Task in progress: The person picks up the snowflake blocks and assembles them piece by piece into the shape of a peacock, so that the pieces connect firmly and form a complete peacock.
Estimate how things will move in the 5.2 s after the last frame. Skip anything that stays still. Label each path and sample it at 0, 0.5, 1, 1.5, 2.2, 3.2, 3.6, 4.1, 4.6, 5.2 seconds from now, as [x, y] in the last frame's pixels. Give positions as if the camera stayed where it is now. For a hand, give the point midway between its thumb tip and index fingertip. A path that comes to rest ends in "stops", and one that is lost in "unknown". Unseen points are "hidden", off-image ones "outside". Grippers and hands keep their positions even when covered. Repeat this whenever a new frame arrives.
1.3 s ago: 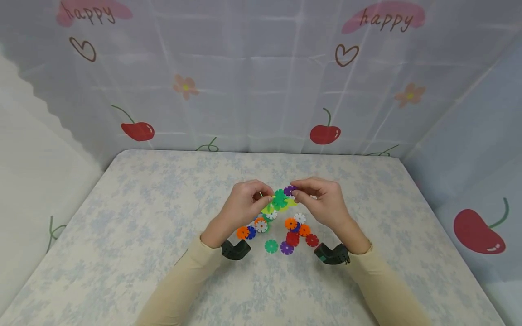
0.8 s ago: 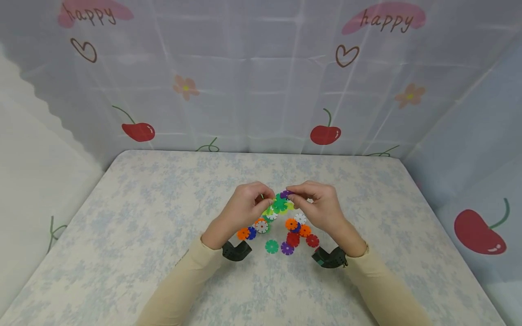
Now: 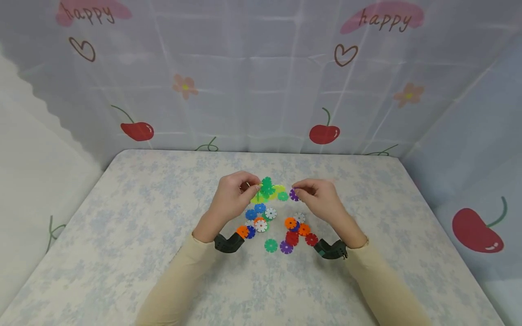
green and yellow snowflake block assembly: [267, 190] [265, 187] [269, 190] [269, 191] [276, 198] [279, 204] stops
light blue snowflake block: [260, 209] [260, 209] hidden hidden [296, 187] [287, 195] [287, 194] [287, 193] [290, 195] [298, 189]
white snowflake block: [271, 213] [276, 223] [282, 233] [287, 243] [286, 250] stops
dark green snowflake block: [266, 216] [271, 223] [276, 230] [281, 237] stops
left hand: [262, 187] [260, 183] [263, 186] [264, 188] [271, 195] [275, 201] stops
right hand: [295, 191] [269, 211] [262, 217] [281, 223] [302, 188] [291, 196] [292, 195] [295, 193] [293, 193] [300, 188]

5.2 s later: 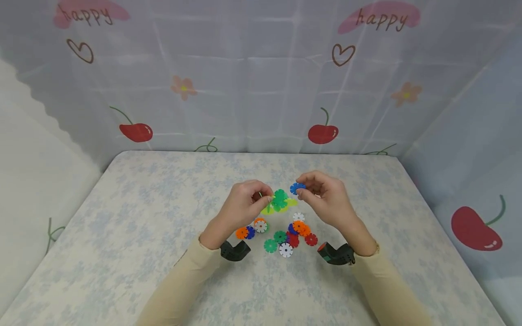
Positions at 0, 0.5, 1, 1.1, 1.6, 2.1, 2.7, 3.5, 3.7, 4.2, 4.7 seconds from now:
green and yellow snowflake block assembly: [279, 201] [282, 204] [281, 203] [281, 203] [281, 204] [281, 205] [281, 205] [274, 188] [263, 174] [246, 161] [244, 160]
light blue snowflake block: [297, 188] [289, 194] [290, 193] [290, 193] [293, 194] [288, 196] [289, 195] [269, 167] [243, 158] [225, 158] [223, 158]
left hand: [274, 198] [277, 201] [277, 200] [276, 200] [277, 201] [278, 202] [277, 202] [266, 183] [255, 176] [243, 169] [241, 168]
right hand: [299, 188] [291, 195] [292, 192] [294, 191] [295, 192] [291, 195] [293, 194] [305, 178] [307, 178] [301, 219] [303, 222]

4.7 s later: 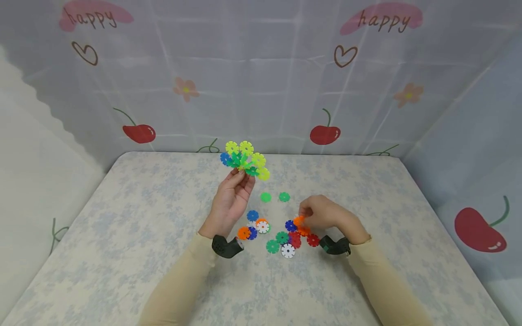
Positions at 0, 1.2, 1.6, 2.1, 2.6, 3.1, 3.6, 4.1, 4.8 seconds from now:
green and yellow snowflake block assembly: [246, 161] [263, 171] [263, 172] [263, 173] [262, 175] [262, 176] [261, 173] [256, 170] [257, 171]
light blue snowflake block: [226, 158] [241, 164] [242, 167] [241, 167] [241, 170] [239, 172] [237, 169] stops
orange snowflake block: [299, 221] [294, 191] [292, 194] [292, 194] [291, 195] [289, 193] [289, 190] [284, 187] [285, 190]
left hand: [243, 169] [262, 175] [264, 176] [264, 177] [264, 177] [264, 178] [261, 176] [256, 175] [256, 177]
right hand: [305, 222] [298, 189] [295, 191] [296, 189] [295, 190] [295, 188] [294, 185] [306, 227] [308, 229]

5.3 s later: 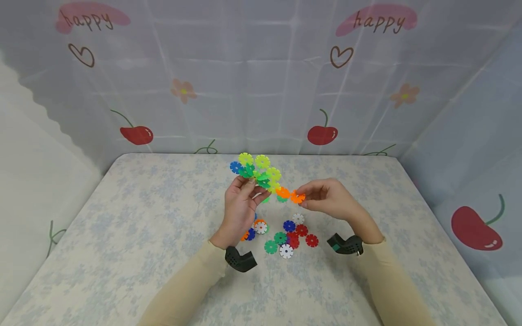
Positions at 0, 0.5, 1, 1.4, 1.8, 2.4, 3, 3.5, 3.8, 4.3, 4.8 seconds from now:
green and yellow snowflake block assembly: [257, 173] [263, 176] [266, 178] [265, 178] [265, 177] [266, 178] [262, 175] [264, 176] [265, 176] stops
light blue snowflake block: [236, 168] [241, 169] [244, 169] [244, 169] [244, 168] [246, 168] [242, 165] [243, 166] [245, 167] [246, 169] [249, 169]
orange snowflake block: [282, 193] [288, 197] [290, 200] [290, 201] [289, 202] [289, 203] [286, 199] [287, 200] stops
white snowflake block: [299, 218] [299, 218] [299, 218] [299, 218] [299, 218] [299, 218] [299, 218] [299, 218] [299, 218] [304, 189] [306, 177]
left hand: [256, 179] [262, 181] [265, 182] [266, 182] [266, 180] [267, 180] [262, 180] [262, 180] [263, 182] stops
right hand: [302, 199] [301, 196] [298, 199] [297, 199] [297, 199] [296, 202] [295, 196] [298, 218] [301, 220] [306, 191] [311, 180]

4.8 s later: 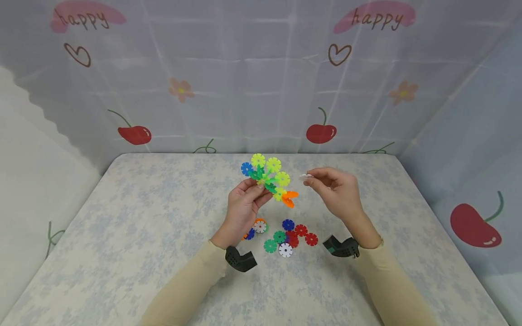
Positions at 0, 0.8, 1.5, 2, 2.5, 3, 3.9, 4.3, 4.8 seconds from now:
light blue snowflake block: [247, 168] [246, 172] [245, 172] [247, 170] [246, 170] [236, 165] [242, 166] [245, 168] [246, 169]
white snowflake block: [304, 177] [295, 184] [294, 185] [293, 189] [293, 188] [286, 181] [291, 187] [293, 189] [295, 191]
dark blue snowflake block: [288, 225] [288, 225] [288, 225] [288, 225] [288, 225] [288, 225] [296, 204] [303, 186] [301, 182]
right hand: [309, 179] [302, 188] [301, 193] [300, 197] [297, 194] [290, 204] [300, 207] [308, 187] [308, 186]

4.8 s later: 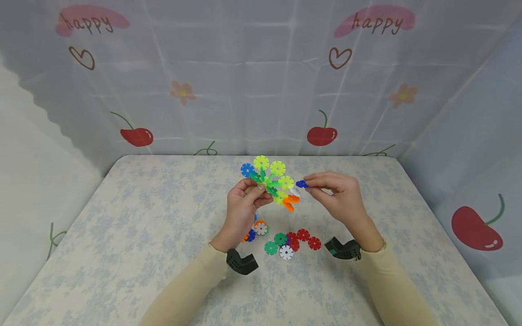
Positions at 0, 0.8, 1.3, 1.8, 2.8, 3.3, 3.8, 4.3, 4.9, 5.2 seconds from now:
dark blue snowflake block: [302, 184] [299, 187] [294, 194] [291, 180] [293, 184] [294, 185] [294, 186] [295, 186] [295, 187] [299, 192]
white snowflake block: [260, 229] [260, 229] [260, 229] [260, 229] [262, 234] [265, 239] [269, 240] [271, 240] [294, 202] [307, 179]
right hand: [308, 188] [306, 195] [300, 200] [304, 188] [264, 238] [267, 238] [270, 241] [271, 239] [295, 202] [312, 182]

